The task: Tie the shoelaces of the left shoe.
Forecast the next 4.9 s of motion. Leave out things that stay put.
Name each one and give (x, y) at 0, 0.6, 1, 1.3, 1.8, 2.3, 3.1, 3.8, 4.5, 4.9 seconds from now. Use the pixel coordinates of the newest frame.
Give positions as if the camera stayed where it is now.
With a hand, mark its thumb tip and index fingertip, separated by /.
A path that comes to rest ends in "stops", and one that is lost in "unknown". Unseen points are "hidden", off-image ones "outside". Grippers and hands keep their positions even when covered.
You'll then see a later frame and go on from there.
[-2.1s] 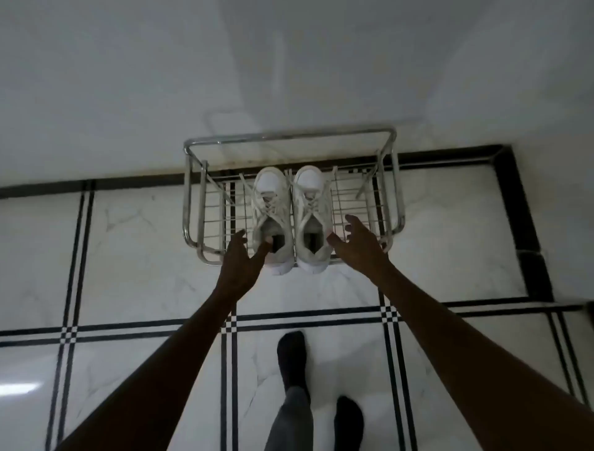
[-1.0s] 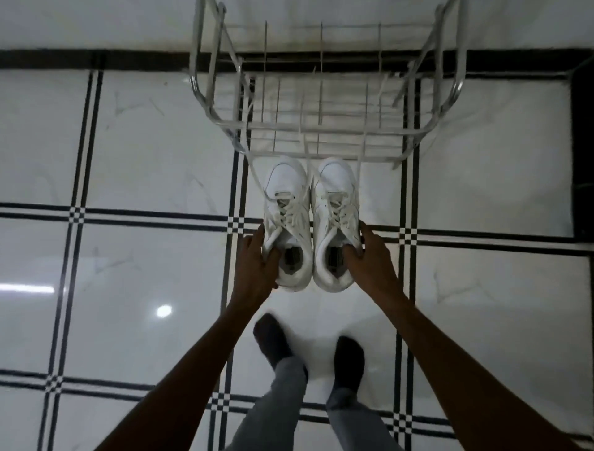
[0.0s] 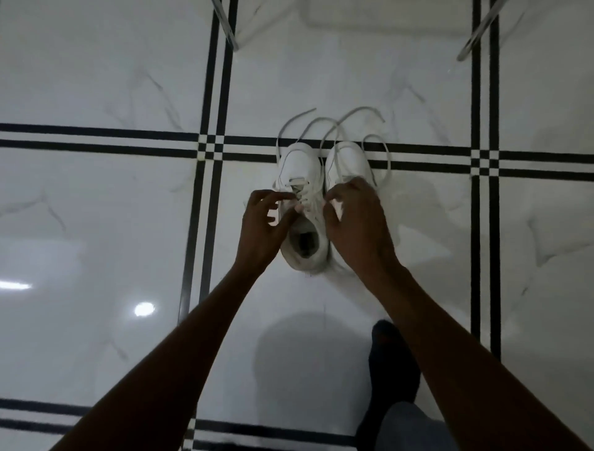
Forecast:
white left-foot sneaker: (303, 206) (297, 215) (285, 221) (282, 227) (280, 231) (283, 230) (274, 244) (279, 238) (283, 229) (286, 229)
left hand: (300, 208)/(292, 195) (290, 201)/(284, 204) (268, 201)/(264, 206) (266, 205)/(260, 214) (226, 181)/(240, 175) (272, 209)/(265, 218) (258, 187)/(273, 204) (248, 188)/(261, 207) (191, 202)/(189, 214) (242, 219)/(240, 210)
right hand: (327, 202)/(334, 197) (303, 202)/(310, 207) (297, 201)/(301, 203) (298, 202)/(303, 208) (293, 208)/(300, 212) (296, 205)/(302, 210) (254, 213)/(264, 232) (282, 203)/(285, 194) (318, 199)/(323, 203) (316, 222)/(306, 196)

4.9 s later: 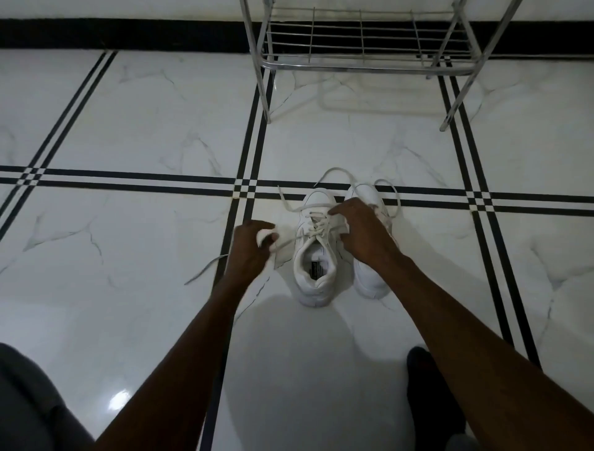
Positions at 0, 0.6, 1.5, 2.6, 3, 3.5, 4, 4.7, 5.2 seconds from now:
left hand: (275, 237)/(273, 231) (255, 247)/(267, 238) (279, 251)/(287, 246) (296, 207)/(306, 214) (297, 217)/(311, 207) (299, 226)/(294, 204) (299, 222)/(307, 204) (275, 234)/(279, 232) (274, 230)/(276, 232)
right hand: (343, 240)/(333, 216) (339, 233)/(338, 236) (336, 241)/(334, 249) (322, 211)/(312, 195) (313, 216)/(311, 213) (312, 217)/(308, 213) (315, 220)/(316, 217) (354, 232)/(355, 240) (351, 225)/(348, 224)

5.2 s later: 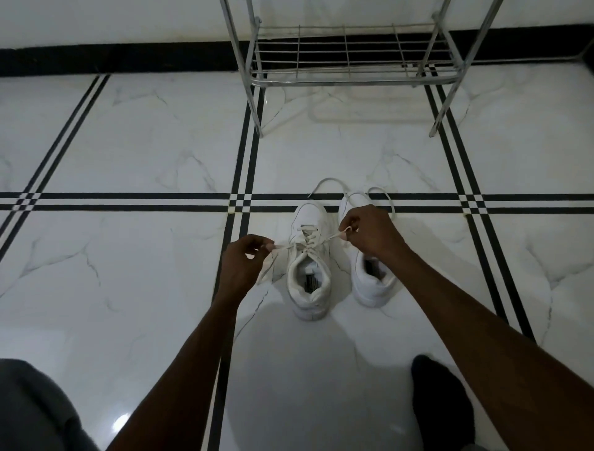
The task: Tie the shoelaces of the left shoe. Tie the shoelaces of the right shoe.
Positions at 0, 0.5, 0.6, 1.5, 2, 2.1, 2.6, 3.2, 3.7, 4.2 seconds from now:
white left-foot sneaker: (309, 259) (308, 258) (306, 258) (303, 257) (303, 259) (293, 257) (268, 247) stops
white right-foot sneaker: (368, 253) (368, 253) (368, 253) (368, 253) (368, 253) (368, 253) (368, 253) (391, 247) (367, 254) (357, 257)
left hand: (270, 244)/(271, 246) (260, 249)/(266, 251) (256, 250)/(262, 251) (279, 249)/(281, 247) (280, 247)/(282, 251) (276, 244)/(282, 247) (260, 217)/(258, 217) (372, 230)/(364, 230) (332, 234)/(330, 239) (330, 235)/(326, 240)
right hand: (346, 235)/(343, 234) (360, 238)/(352, 238) (359, 236)/(352, 239) (326, 245)/(321, 251) (312, 249)/(322, 248) (302, 251)/(311, 247) (308, 233)/(310, 231) (376, 219)/(375, 229) (362, 230)/(364, 229) (353, 231)/(354, 231)

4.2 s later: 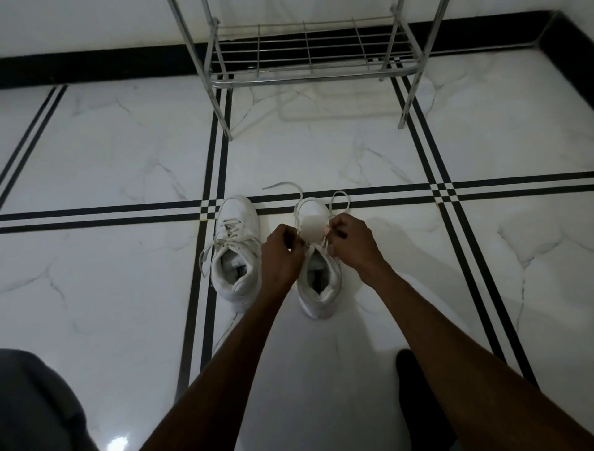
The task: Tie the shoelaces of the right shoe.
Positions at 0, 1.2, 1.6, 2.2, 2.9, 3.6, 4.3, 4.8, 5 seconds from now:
left hand: (302, 234)/(299, 241) (304, 226)/(306, 212) (298, 221)/(303, 218) (293, 205)/(294, 204) (222, 218)/(218, 225) (289, 245)/(294, 244) (294, 246)/(297, 244) (269, 251)/(276, 249) (287, 246)/(293, 236)
right hand: (325, 229)/(326, 229) (316, 219)/(319, 211) (313, 224)/(315, 215) (313, 219)/(316, 212) (368, 214)/(367, 215) (326, 237)/(327, 237) (331, 243)/(326, 238) (346, 252)/(339, 244) (337, 243)/(334, 243)

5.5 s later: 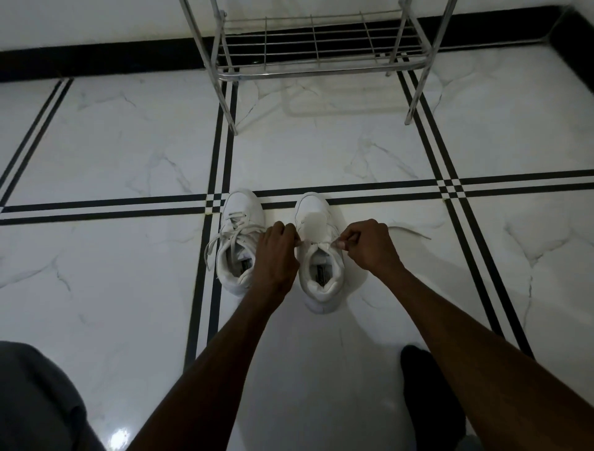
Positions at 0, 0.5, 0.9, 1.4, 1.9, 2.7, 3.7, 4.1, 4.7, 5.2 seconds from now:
left hand: (288, 250)/(293, 246) (294, 249)/(298, 246) (295, 214)/(301, 232) (306, 204)/(315, 209) (310, 219)/(323, 203) (309, 217)/(302, 203) (278, 246)/(280, 246) (290, 233)/(294, 222) (296, 243)/(301, 240) (284, 253)/(297, 248)
right hand: (338, 245)/(340, 244) (343, 246)/(345, 245) (349, 221)/(343, 237) (337, 211)/(325, 196) (324, 218)/(320, 213) (322, 223)/(321, 219) (363, 234)/(371, 244) (349, 234)/(353, 218) (336, 241)/(333, 238) (352, 243)/(343, 242)

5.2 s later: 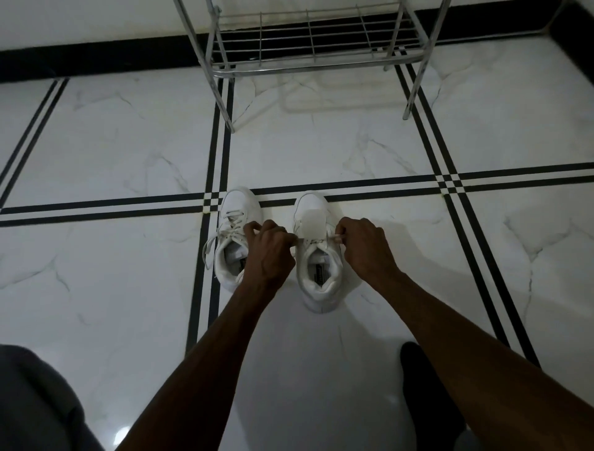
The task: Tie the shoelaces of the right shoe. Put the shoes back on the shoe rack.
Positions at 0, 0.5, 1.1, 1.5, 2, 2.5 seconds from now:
white left-foot sneaker: (235, 242) (237, 246) (267, 217) (288, 52) outside outside
white right-foot sneaker: (317, 251) (314, 248) (313, 216) (357, 90) outside outside
left hand: (282, 250)/(296, 245) (236, 222)/(232, 232) (252, 235)/(255, 218) (268, 117)/(256, 93) outside outside
right hand: (351, 239)/(341, 238) (318, 259)/(326, 227) (321, 222)/(327, 208) (377, 103)/(380, 95) outside outside

